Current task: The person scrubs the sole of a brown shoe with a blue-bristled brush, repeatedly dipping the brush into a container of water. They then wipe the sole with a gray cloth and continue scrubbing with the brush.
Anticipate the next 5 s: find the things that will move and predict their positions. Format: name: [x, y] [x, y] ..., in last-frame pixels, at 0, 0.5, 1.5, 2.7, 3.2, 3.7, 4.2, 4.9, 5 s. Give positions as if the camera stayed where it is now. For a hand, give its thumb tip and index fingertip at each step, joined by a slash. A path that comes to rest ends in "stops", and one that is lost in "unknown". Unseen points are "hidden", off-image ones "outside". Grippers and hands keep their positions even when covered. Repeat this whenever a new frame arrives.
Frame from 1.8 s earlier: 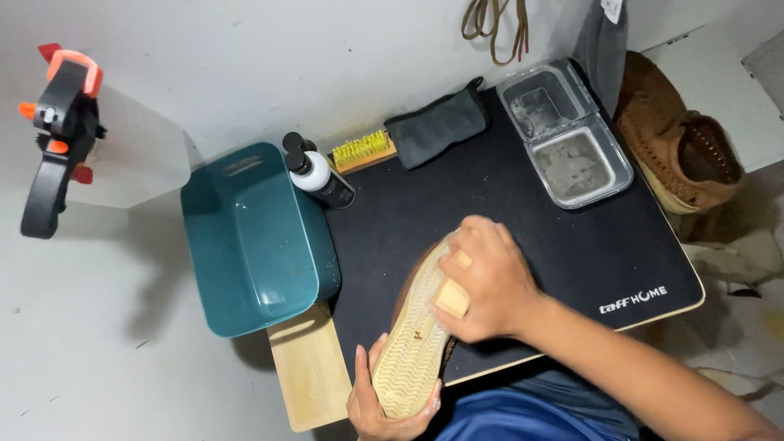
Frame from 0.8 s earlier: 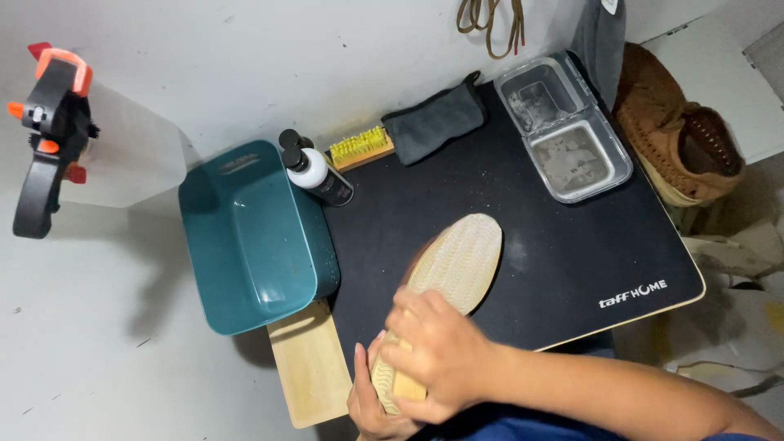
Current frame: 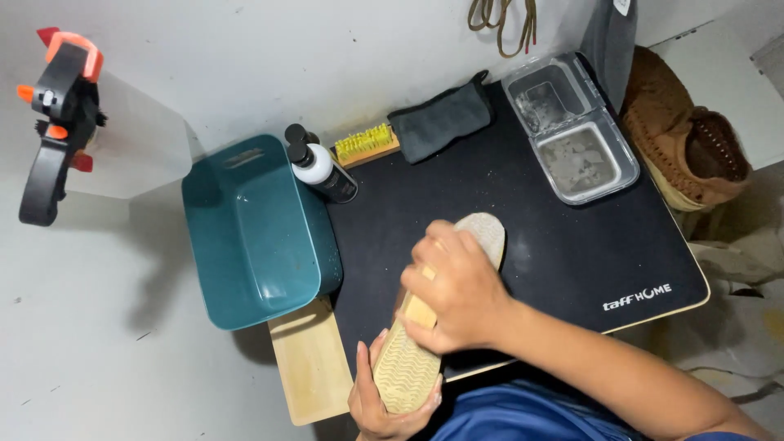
brown shoe with tan sole: [412, 343] [456, 273] [444, 289] [436, 319] [441, 340] [451, 345] [439, 341] [468, 344] [466, 337]
blue-bristled wooden brush: [420, 306] [413, 360] [404, 398] [570, 273] [585, 299] [579, 293] [573, 292] [576, 308] [574, 304]
left hand: [440, 375]/[356, 346] [425, 390]/[354, 352] [437, 379]/[356, 347] [443, 388]/[357, 360] [453, 428]/[369, 361] [458, 427]/[387, 381] [435, 420]/[374, 375] [449, 438]/[453, 421] [456, 439]/[450, 413]
right hand: [399, 315]/[417, 280] [393, 376]/[398, 335] [384, 413]/[404, 378] [656, 255]/[567, 272] [672, 305]/[585, 311] [663, 298]/[580, 294] [648, 294]/[571, 293] [642, 317]/[567, 317] [640, 312]/[567, 314]

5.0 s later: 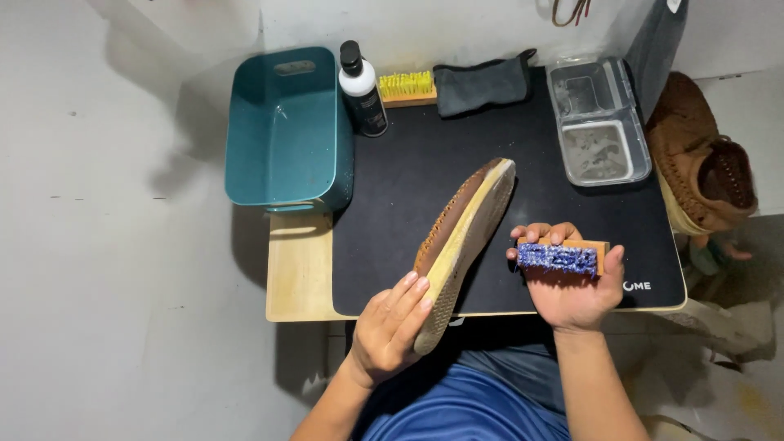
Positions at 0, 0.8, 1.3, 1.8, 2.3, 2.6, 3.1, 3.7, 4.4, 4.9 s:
brown shoe with tan sole: [458, 243] [427, 230] [434, 215] [434, 215] [424, 215] [419, 219] [419, 219] [432, 219] [448, 202] [444, 216]
blue-bristled wooden brush: [561, 257] [565, 264] [599, 256] [613, 252] [594, 236] [610, 241] stops
gray cloth with yellow underside: [481, 86] [481, 86] [481, 86] [481, 86] [481, 86] [461, 93] [474, 149] [497, 211] [409, 253] [531, 187]
left hand: [424, 328]/[426, 303] [411, 305]/[372, 257] [426, 285]/[376, 235] [425, 278]/[377, 237] [419, 281]/[371, 233] [413, 284]/[364, 235] [414, 274]/[372, 238] [416, 268]/[381, 238] [408, 267]/[385, 250] [435, 276]/[389, 237]
right hand: [619, 249]/[553, 248] [599, 236]/[540, 238] [586, 246]/[569, 219] [582, 245]/[624, 234] [553, 190]/[576, 171] [485, 102]/[451, 71] [487, 164]/[482, 121] [497, 200]/[497, 193] [421, 267]/[398, 246] [548, 186]/[556, 144]

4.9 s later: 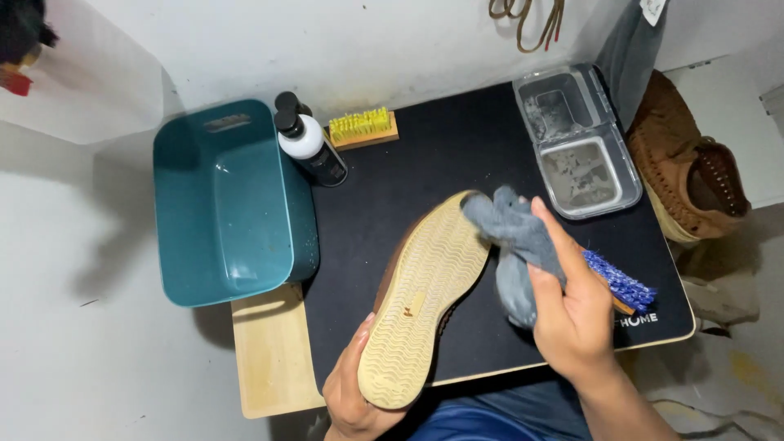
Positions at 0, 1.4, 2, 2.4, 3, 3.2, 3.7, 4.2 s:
gray cloth with yellow underside: [517, 245] [440, 261] [487, 259] [470, 279] [464, 280] [494, 298] [476, 282] [480, 276]
right hand: [539, 259]/[541, 208] [450, 279]/[422, 260] [511, 281]/[476, 243] [496, 301]/[460, 283] [487, 305]/[447, 277] [520, 326]/[482, 299] [494, 311]/[464, 279] [480, 312]/[469, 264]

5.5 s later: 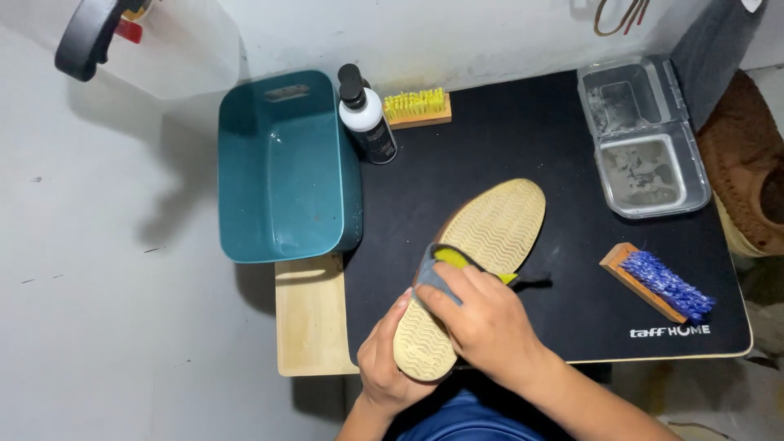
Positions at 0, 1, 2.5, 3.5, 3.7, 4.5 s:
brown shoe with tan sole: [478, 245] [469, 268] [468, 280] [475, 280] [477, 281] [500, 269]
gray cloth with yellow underside: [446, 272] [466, 310] [507, 220] [500, 111] [518, 110] [518, 110]
left hand: [449, 347]/[401, 303] [449, 343]/[406, 306] [452, 364]/[411, 313] [457, 349]/[411, 311] [452, 351]/[415, 312] [451, 373]/[435, 331]
right hand: [432, 300]/[424, 288] [486, 329]/[462, 321] [510, 244]/[482, 216] [522, 150]/[493, 93] [546, 207]/[537, 156] [705, 282]/[686, 257]

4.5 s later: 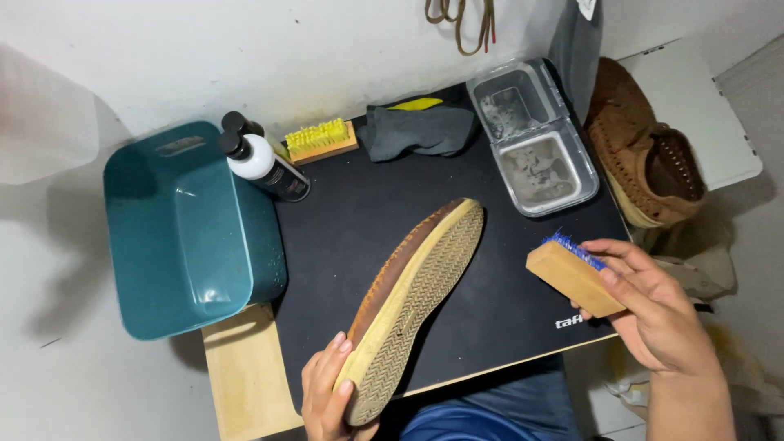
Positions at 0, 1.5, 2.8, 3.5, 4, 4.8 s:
brown shoe with tan sole: [408, 300] [397, 321] [387, 308] [385, 307] [383, 305] [375, 301]
blue-bristled wooden brush: [573, 274] [526, 166] [538, 166] [539, 173] [539, 174] outside
left hand: [372, 420]/[346, 381] [372, 422]/[342, 378] [371, 382]/[322, 357] [390, 384]/[319, 352] [391, 387]/[316, 345] [345, 379]/[318, 337]
right hand: [603, 272]/[587, 249] [511, 172]/[547, 154] [534, 163]/[557, 153] [528, 173]/[557, 156] [527, 174]/[560, 156] outside/[329, 412]

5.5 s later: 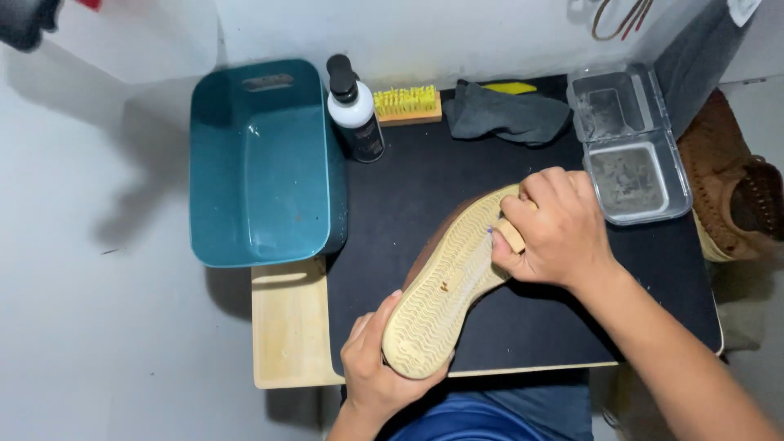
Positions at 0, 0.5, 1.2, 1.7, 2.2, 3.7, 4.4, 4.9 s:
brown shoe with tan sole: [454, 276] [463, 279] [456, 281] [447, 318] [438, 316] [422, 305] stops
blue-bristled wooden brush: [508, 233] [515, 220] [498, 314] [578, 271] [536, 303] [478, 310] [471, 349] [474, 328]
left hand: [449, 351]/[392, 296] [457, 354]/[403, 302] [461, 354]/[404, 312] [398, 388]/[360, 308] [389, 342]/[342, 317] [443, 336]/[407, 268] [436, 333]/[407, 264] [438, 331]/[410, 265]
right hand: [492, 230]/[520, 217] [499, 219]/[524, 203] [476, 324]/[491, 295] [585, 257]/[567, 262] [529, 305]/[530, 284] [464, 344]/[464, 312] [461, 400]/[470, 368] [462, 363]/[463, 334]

